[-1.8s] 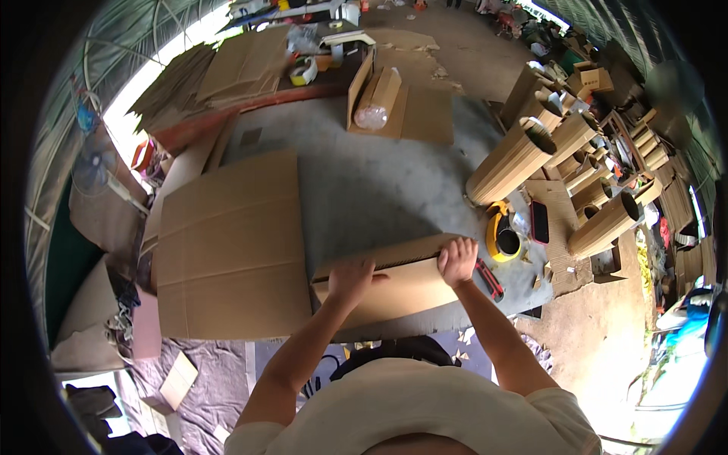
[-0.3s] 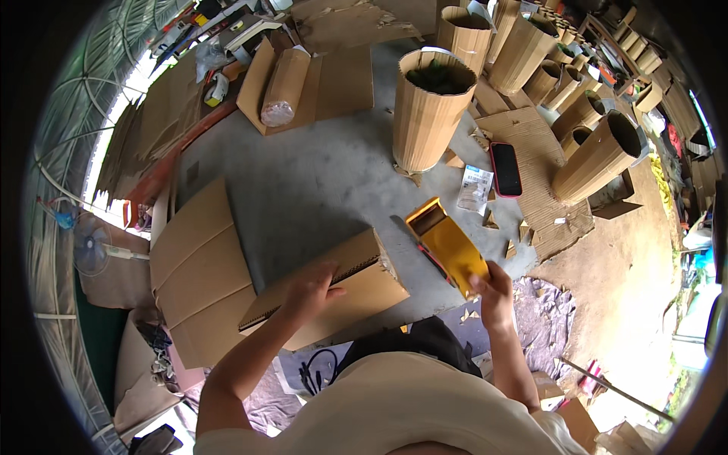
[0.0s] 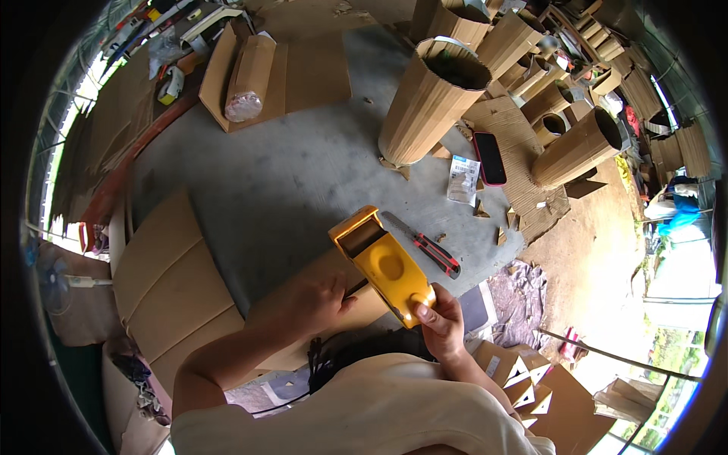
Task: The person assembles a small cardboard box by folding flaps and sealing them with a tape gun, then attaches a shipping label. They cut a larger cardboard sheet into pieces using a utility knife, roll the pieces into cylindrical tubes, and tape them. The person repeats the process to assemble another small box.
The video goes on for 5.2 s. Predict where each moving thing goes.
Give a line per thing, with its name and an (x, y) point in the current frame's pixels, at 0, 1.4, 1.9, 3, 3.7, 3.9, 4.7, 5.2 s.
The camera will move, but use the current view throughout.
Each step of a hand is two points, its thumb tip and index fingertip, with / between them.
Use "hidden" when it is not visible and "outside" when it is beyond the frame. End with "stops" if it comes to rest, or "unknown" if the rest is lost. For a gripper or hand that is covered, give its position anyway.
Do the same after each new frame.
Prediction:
triangular cardboard box: (313, 309) (328, 281) (338, 292) (321, 287) (333, 308) (332, 307) (329, 303) (312, 288)
yellow tape gun: (383, 265) (386, 310) (398, 318) (392, 311) (401, 323) (400, 320) (403, 326) (426, 347)
left hand: (350, 302)/(341, 280) (336, 224)/(353, 245) (367, 251)/(369, 246) (371, 303)/(373, 263) (361, 293)/(370, 256) (380, 269)/(363, 249) (376, 282)/(347, 245) (370, 292)/(385, 261)
right hand: (424, 309)/(419, 296) (408, 378)/(399, 327) (416, 378)/(409, 335) (410, 352)/(406, 306) (408, 350)/(404, 320) (401, 342)/(399, 314) (397, 338)/(397, 319) (422, 351)/(424, 334)

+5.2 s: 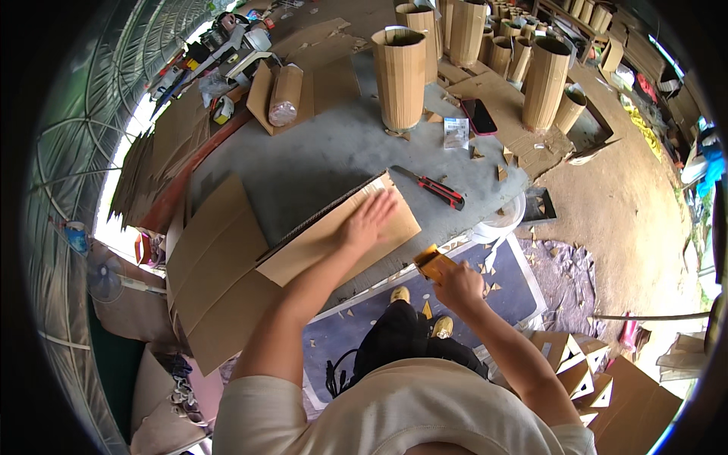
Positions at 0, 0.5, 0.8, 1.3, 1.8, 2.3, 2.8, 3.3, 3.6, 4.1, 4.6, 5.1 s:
triangular cardboard box: (339, 233) (336, 233) (336, 233) (336, 233) (347, 237) (337, 236) (338, 239) (350, 245) (353, 239) (356, 234) (349, 241) (349, 241)
yellow tape gun: (438, 267) (356, 266) (334, 251) (344, 255) (349, 259) (342, 250) (359, 271) (373, 282) (362, 265) (384, 278) (366, 327) (330, 326)
left hand: (389, 234)/(396, 196) (331, 226)/(351, 239) (313, 203)/(320, 208) (326, 194)/(328, 197) (343, 221)/(337, 201) (341, 254)/(351, 223) (330, 253)/(346, 216) (352, 231)/(352, 221) (352, 232)/(349, 220) (359, 228)/(356, 218) (333, 283)/(355, 291) (268, 244)/(276, 249)
right hand: (439, 280)/(439, 262) (369, 302)/(363, 266) (343, 289)/(333, 254) (353, 290)/(339, 253) (362, 293)/(346, 255) (351, 280)/(340, 241) (375, 301)/(359, 266) (380, 306)/(373, 275) (367, 289)/(366, 264) (360, 281)/(367, 274) (380, 356)/(371, 328) (349, 352)/(330, 327)

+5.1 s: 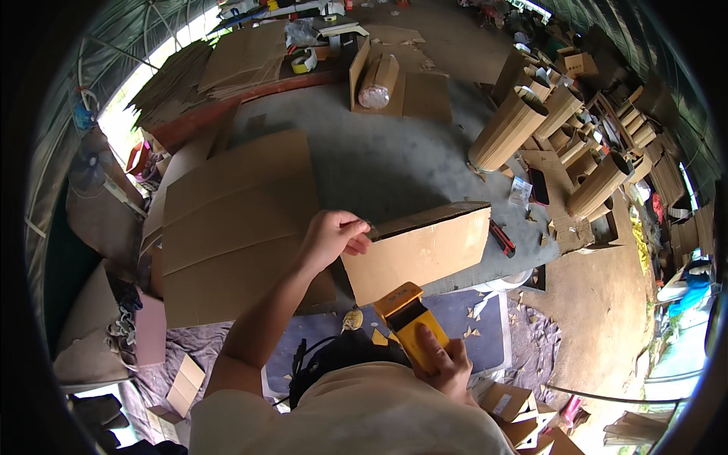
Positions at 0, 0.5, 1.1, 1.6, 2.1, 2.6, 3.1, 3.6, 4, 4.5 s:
yellow tape gun: (414, 326) (393, 287) (394, 286) (398, 307) (395, 312) (388, 305) (398, 314) (493, 301) (513, 229) (492, 222)
left hand: (365, 222)/(368, 230) (376, 210)/(376, 211) (372, 245)/(369, 222) (363, 271)/(377, 238) (386, 264)/(361, 240) (383, 261)/(365, 237) (383, 275)/(390, 234) (416, 289)/(424, 282) (492, 192)/(491, 201) (453, 189)/(449, 195)
right hand: (418, 356)/(427, 327) (396, 322)/(400, 285) (396, 319)/(397, 284) (397, 330)/(402, 302) (392, 337)/(400, 310) (386, 327)/(393, 305) (367, 305)/(379, 295) (494, 324)/(507, 287) (524, 252)/(521, 215) (501, 231)/(492, 201)

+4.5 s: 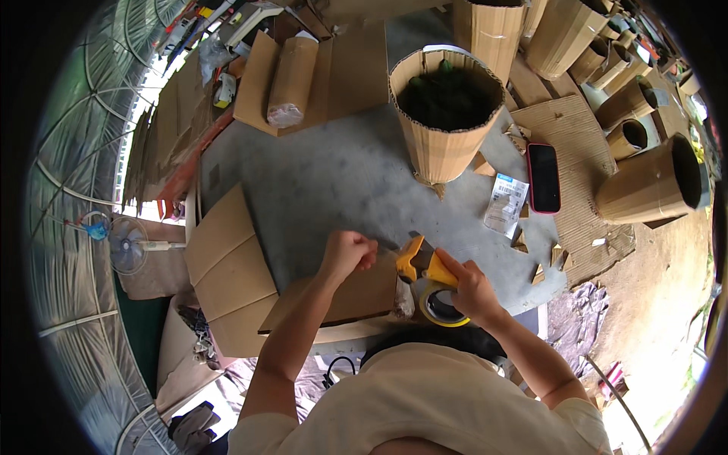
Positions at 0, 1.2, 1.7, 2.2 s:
triangular cardboard box: (347, 298) (347, 313) (352, 322) (350, 323)
yellow tape gun: (433, 282) (432, 305) (413, 363) (380, 355)
left hand: (376, 241)/(373, 250) (394, 309)/(413, 258) (402, 286)/(405, 277) (405, 283)/(409, 276)
right hand: (453, 289)/(437, 249) (445, 312)/(437, 280) (418, 377)/(429, 347) (389, 360)/(394, 346)

